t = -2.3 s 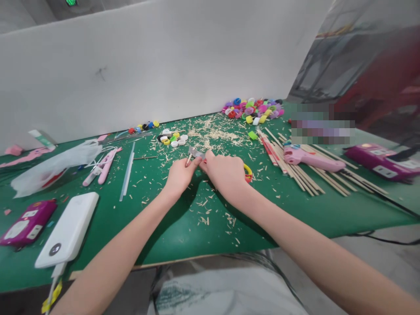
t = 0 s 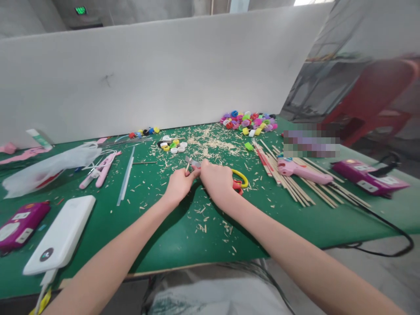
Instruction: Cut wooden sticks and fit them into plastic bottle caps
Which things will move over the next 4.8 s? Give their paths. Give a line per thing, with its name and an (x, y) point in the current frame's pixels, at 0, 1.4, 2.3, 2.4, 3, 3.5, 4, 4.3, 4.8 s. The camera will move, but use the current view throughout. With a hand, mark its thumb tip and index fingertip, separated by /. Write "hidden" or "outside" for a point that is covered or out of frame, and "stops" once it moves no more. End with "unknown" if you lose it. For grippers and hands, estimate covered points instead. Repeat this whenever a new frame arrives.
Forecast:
red utility knife: (199, 166) (209, 157) (207, 157) (210, 157) (198, 166) (211, 160) (197, 163) stops
left hand: (201, 171)/(188, 180) (194, 168)/(185, 178) (199, 169)/(187, 180) (201, 167)/(188, 180) (199, 168)/(185, 179) (198, 162)/(190, 177) stops
right hand: (200, 165)/(207, 169) (208, 159)/(215, 166) (203, 157)/(211, 164) (205, 156)/(213, 162) (196, 166)/(203, 169) (204, 160)/(210, 162) (196, 163)/(203, 167) (199, 161)/(205, 166) (207, 163)/(205, 165)

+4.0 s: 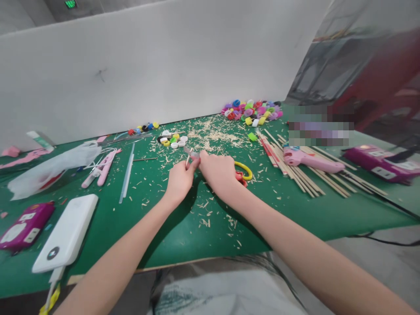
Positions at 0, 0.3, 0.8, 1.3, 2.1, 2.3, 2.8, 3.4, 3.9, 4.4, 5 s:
red utility knife: (198, 157) (200, 155) (200, 156) (215, 146) (208, 161) (206, 154) (208, 160) (216, 132) (207, 158) (204, 159) (205, 147)
thin wooden stick: (188, 161) (189, 160) (189, 160) (183, 157) (188, 159) (189, 161) (189, 166) (197, 162) (188, 163) (189, 160) (184, 158)
left hand: (199, 158)/(189, 174) (201, 156)/(189, 173) (202, 157)/(189, 174) (199, 159)/(191, 175) (205, 159)/(198, 166) (205, 161)/(194, 175) (204, 157)/(193, 170) (202, 162)/(195, 176) (203, 158)/(194, 173) (202, 161)/(190, 175) (192, 159)/(186, 173)
right hand: (197, 157)/(205, 161) (200, 155)/(206, 160) (209, 157)/(207, 158) (210, 139)/(211, 139) (201, 161)/(209, 159) (202, 152)/(212, 153) (200, 159)/(208, 158) (205, 132)/(213, 141) (199, 158)/(207, 160) (196, 156)/(206, 160) (201, 145)/(210, 150)

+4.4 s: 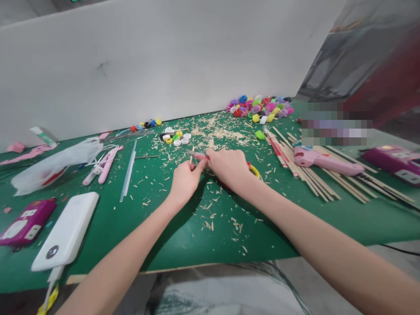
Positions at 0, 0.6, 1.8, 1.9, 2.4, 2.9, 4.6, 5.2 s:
red utility knife: (207, 157) (208, 146) (206, 157) (206, 157) (208, 149) (205, 158) (214, 151) (220, 153)
thin wooden stick: (192, 158) (186, 156) (183, 166) (183, 166) (191, 158) (185, 165) hidden (168, 147)
scissors with red and yellow handles: (226, 171) (226, 171) (226, 171) (226, 171) (226, 171) (226, 171) (226, 171) (219, 166)
left hand: (205, 159)/(192, 174) (194, 158)/(188, 172) (201, 156)/(187, 169) (202, 156)/(187, 170) (206, 162)/(192, 174) (204, 155)/(190, 169) unknown
right hand: (199, 155)/(209, 159) (204, 143)/(213, 148) (198, 157)/(205, 160) (197, 158)/(206, 160) (201, 148)/(210, 152) (197, 156)/(204, 158) (216, 147)/(221, 143) (229, 173)/(236, 173)

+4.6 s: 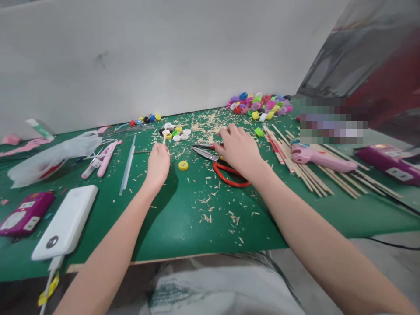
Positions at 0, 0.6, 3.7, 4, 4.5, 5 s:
thin wooden stick: hidden (169, 142) (211, 156) (212, 155) (212, 157) (210, 154)
scissors with red and yellow handles: (219, 163) (219, 160) (246, 171) (247, 169) (248, 174) (248, 166)
right hand: (216, 143)/(221, 139) (228, 168)/(234, 169) (221, 175)/(254, 186) (224, 174)/(244, 189) (221, 175)/(253, 188) (230, 177)/(252, 186)

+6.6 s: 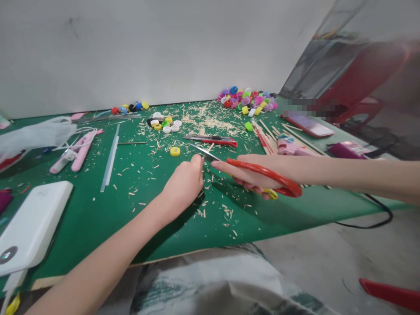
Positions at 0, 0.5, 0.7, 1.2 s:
left hand: (200, 162)/(201, 168) (202, 154)/(200, 169) (202, 158)/(201, 171) (207, 156)/(208, 169)

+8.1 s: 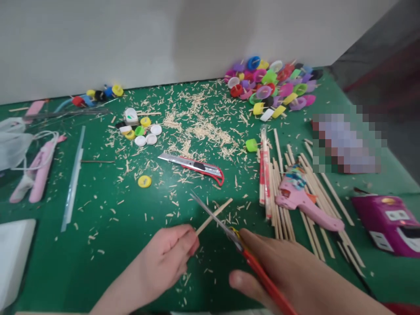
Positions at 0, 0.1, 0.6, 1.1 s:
thin wooden stick: (207, 222) (204, 223) (177, 232) (138, 202)
scissors with red and yellow handles: hidden (244, 255) (219, 265) hidden
left hand: (198, 228)/(190, 255) (193, 230)/(185, 257) (173, 235)/(161, 260) (133, 208)/(133, 227)

